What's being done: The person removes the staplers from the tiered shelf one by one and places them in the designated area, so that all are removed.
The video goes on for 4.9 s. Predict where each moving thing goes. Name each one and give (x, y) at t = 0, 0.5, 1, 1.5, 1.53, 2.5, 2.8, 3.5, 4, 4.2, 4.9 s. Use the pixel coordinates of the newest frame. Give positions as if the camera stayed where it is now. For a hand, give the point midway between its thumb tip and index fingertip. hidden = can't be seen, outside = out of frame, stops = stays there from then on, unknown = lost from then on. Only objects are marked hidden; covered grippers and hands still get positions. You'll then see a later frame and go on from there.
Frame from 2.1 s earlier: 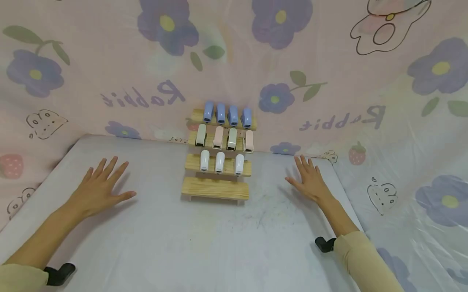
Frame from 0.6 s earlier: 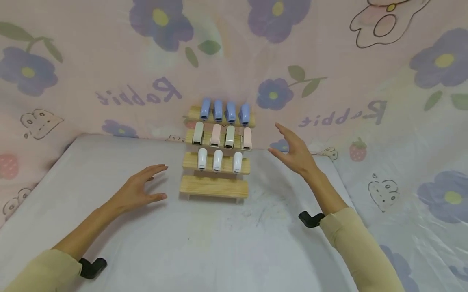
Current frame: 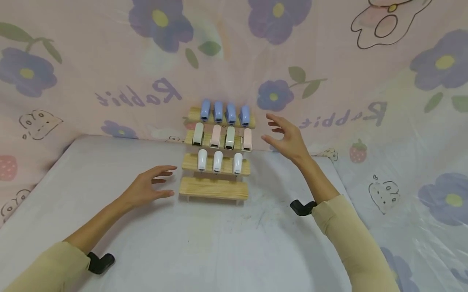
blue mini stapler: (245, 115) (245, 115) (245, 115) (245, 115) (245, 116) (260, 117) (266, 121) (266, 136) (265, 143) (263, 145) (261, 154)
left hand: (175, 182) (184, 186) (188, 187) stops
right hand: (267, 126) (259, 118) (250, 116) (245, 115) (245, 115) (260, 118) (265, 121) (266, 136) (265, 143) (264, 146) (262, 154)

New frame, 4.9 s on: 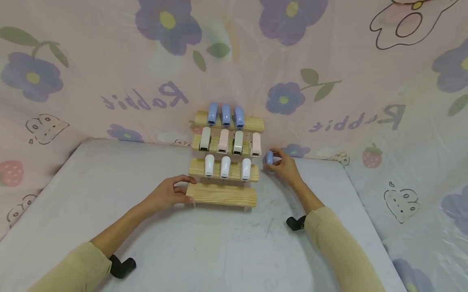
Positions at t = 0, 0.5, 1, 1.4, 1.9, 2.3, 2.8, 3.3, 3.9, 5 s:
right hand: (270, 158) (268, 160) (269, 162) (272, 157) (276, 144) (274, 136) (271, 125) (261, 119) (246, 115) (242, 116)

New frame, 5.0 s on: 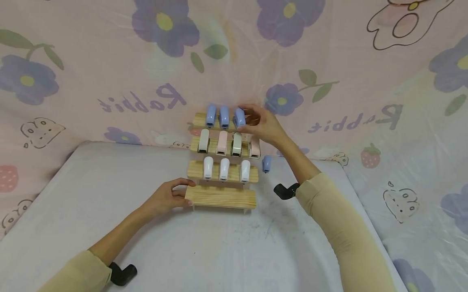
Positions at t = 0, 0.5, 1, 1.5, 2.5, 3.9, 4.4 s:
blue mini stapler: (240, 118) (249, 118) (262, 121) (270, 125) (280, 146) (274, 162) (274, 162)
right hand: (240, 117) (250, 118) (263, 121) (273, 126) (282, 146) (276, 162) (276, 163)

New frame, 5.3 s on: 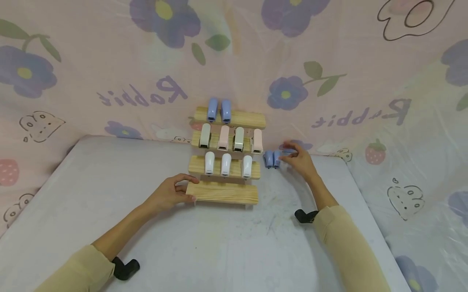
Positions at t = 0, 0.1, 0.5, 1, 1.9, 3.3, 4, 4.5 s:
right hand: (284, 150) (286, 148) (289, 144) (284, 138) (269, 117) (235, 109) (227, 109) (227, 109)

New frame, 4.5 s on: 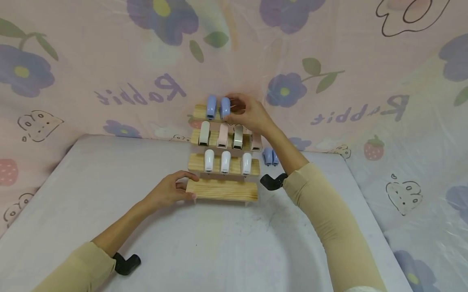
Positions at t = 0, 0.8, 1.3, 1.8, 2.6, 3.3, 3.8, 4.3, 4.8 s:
blue mini stapler: (225, 108) (240, 106) (253, 108) (268, 113) (278, 126) (286, 140) (287, 148) (285, 154) (284, 157)
right hand: (226, 107) (242, 105) (255, 107) (270, 113) (282, 125) (289, 140) (290, 148) (289, 153) (288, 157)

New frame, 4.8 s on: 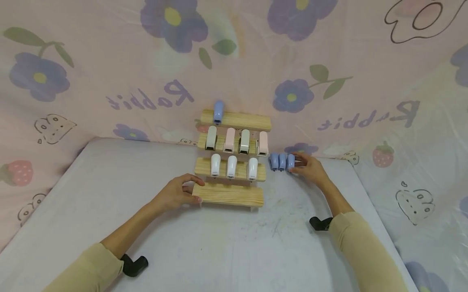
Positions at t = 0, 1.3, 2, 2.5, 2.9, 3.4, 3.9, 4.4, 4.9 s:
right hand: (294, 162) (299, 146) (294, 135) (283, 123) (269, 117) (250, 113) (233, 110) (223, 110) (218, 109)

